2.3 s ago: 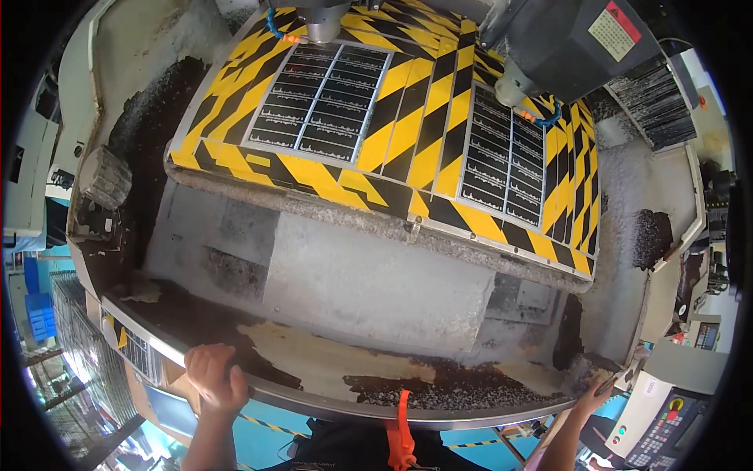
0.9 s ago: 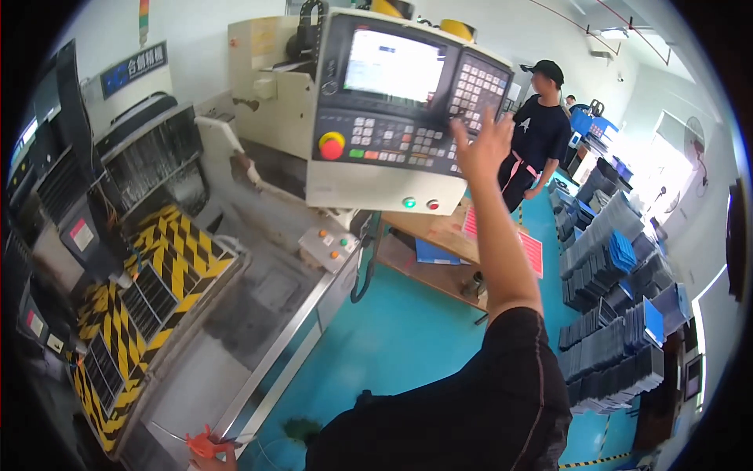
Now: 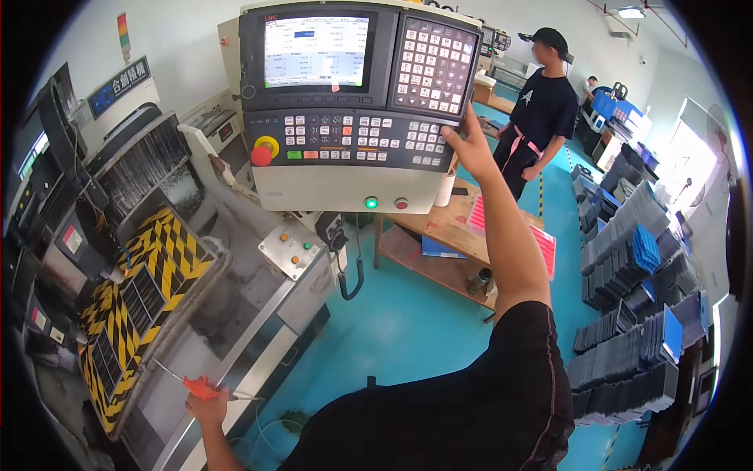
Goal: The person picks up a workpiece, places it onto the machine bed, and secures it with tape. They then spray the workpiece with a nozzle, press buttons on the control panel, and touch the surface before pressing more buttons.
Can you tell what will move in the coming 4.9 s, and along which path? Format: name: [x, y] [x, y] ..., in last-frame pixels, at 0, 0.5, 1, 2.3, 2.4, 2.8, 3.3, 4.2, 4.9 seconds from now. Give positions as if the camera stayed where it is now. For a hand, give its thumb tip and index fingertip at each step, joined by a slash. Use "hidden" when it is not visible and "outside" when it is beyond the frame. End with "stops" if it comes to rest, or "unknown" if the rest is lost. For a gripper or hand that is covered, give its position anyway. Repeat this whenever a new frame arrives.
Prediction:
orange air blow gun: [200, 387] [191, 388] [287, 434] [288, 393] [281, 397] [149, 321] [131, 340] [103, 374] [93, 366]
left hand: [227, 394]/[208, 381] [214, 396]/[203, 382] [282, 447]/[281, 444] [262, 438]/[264, 437] [259, 440]/[261, 439] [245, 470]/[249, 468] outside [149, 463]/[145, 461] [148, 463]/[145, 460]
right hand: [445, 127]/[465, 96] [414, 252]/[419, 243] [401, 373]/[409, 375] [312, 397]/[326, 391] [306, 399]/[318, 391] [168, 329]/[183, 320] [147, 352]/[159, 347] [117, 384]/[127, 381] [108, 379]/[115, 378]

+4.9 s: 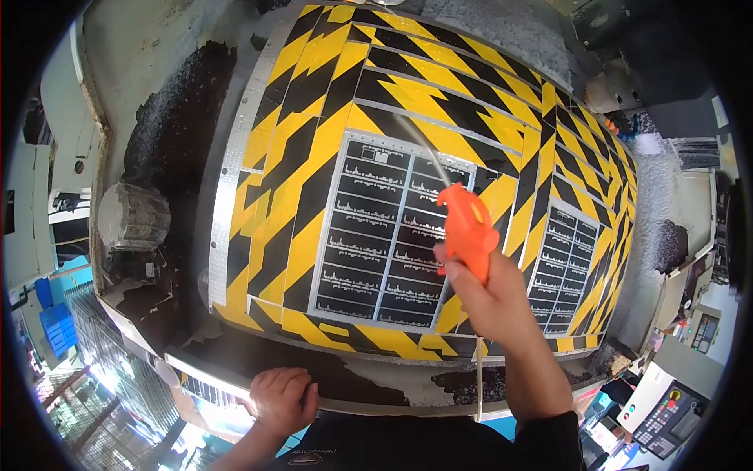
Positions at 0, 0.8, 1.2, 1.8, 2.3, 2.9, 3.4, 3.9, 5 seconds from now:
orange air blow gun: [468, 231] [558, 354] [580, 381] [577, 380] [577, 380] [577, 380] [577, 380] [577, 379] [572, 371]
left hand: [312, 385]/[309, 381] [367, 220]/[368, 183] [372, 194]/[373, 156] [367, 192]/[368, 168] [369, 211]/[351, 200] [384, 212]/[368, 207] [364, 156]/[345, 158] [371, 156]/[356, 159] [354, 149]/[339, 152]
right hand: [445, 268]/[448, 261] [547, 361]/[549, 346] [568, 383]/[567, 376] [566, 384]/[566, 376] [567, 385]/[567, 377] [566, 385]/[567, 377] [566, 384]/[567, 377] [565, 385]/[565, 377] [560, 377]/[559, 370]

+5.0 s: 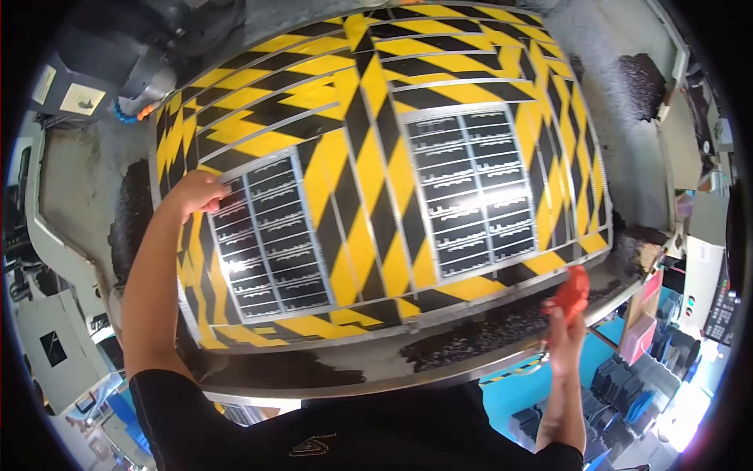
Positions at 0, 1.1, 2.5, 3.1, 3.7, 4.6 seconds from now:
orange air blow gun: [571, 297] [518, 170] [567, 222] [569, 222] [571, 222] [605, 243]
left hand: [227, 189]/[219, 197] [486, 171]/[476, 154] [422, 133]/[406, 143] [428, 130]/[413, 137] [428, 132]/[410, 139] [389, 132]/[380, 138]
right hand: [554, 310]/[553, 301] [513, 203]/[517, 203] [557, 256]/[554, 250] [558, 258]/[549, 252] [559, 258]/[551, 253] [575, 271]/[567, 261]

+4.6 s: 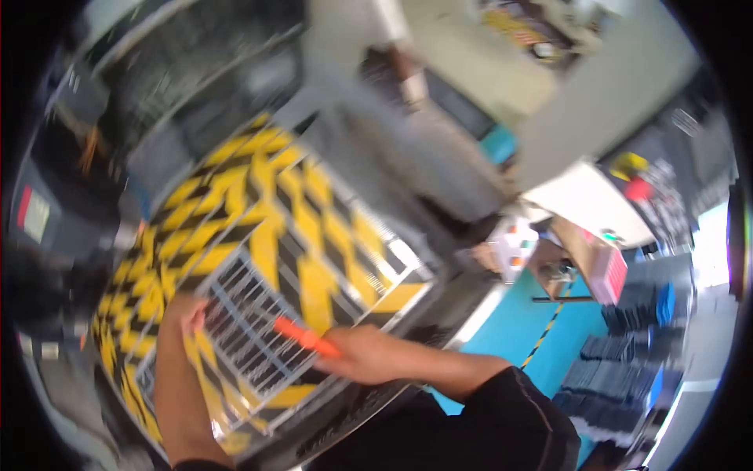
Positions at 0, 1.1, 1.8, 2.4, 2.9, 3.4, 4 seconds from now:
orange air blow gun: [309, 339] [477, 346] stops
left hand: [210, 296]/[204, 305] [260, 463]/[254, 460] [266, 462]/[260, 457] [270, 464]/[261, 456] [270, 463]/[260, 455] [246, 457]/[248, 453] [281, 442]/[259, 441]
right hand: [325, 363]/[338, 349] [269, 331]/[262, 317] [230, 301]/[220, 292] [227, 295]/[219, 290] [229, 293]/[221, 288] [230, 375]/[233, 369] [591, 325]/[606, 301]

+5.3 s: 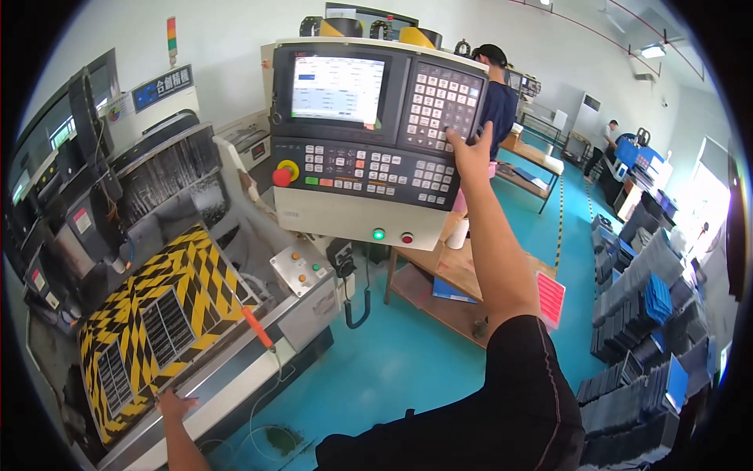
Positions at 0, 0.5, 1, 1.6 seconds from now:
right hand: [448, 130]/[481, 123] [454, 149]/[474, 121] [447, 125]/[491, 118] [446, 168]/[478, 147]

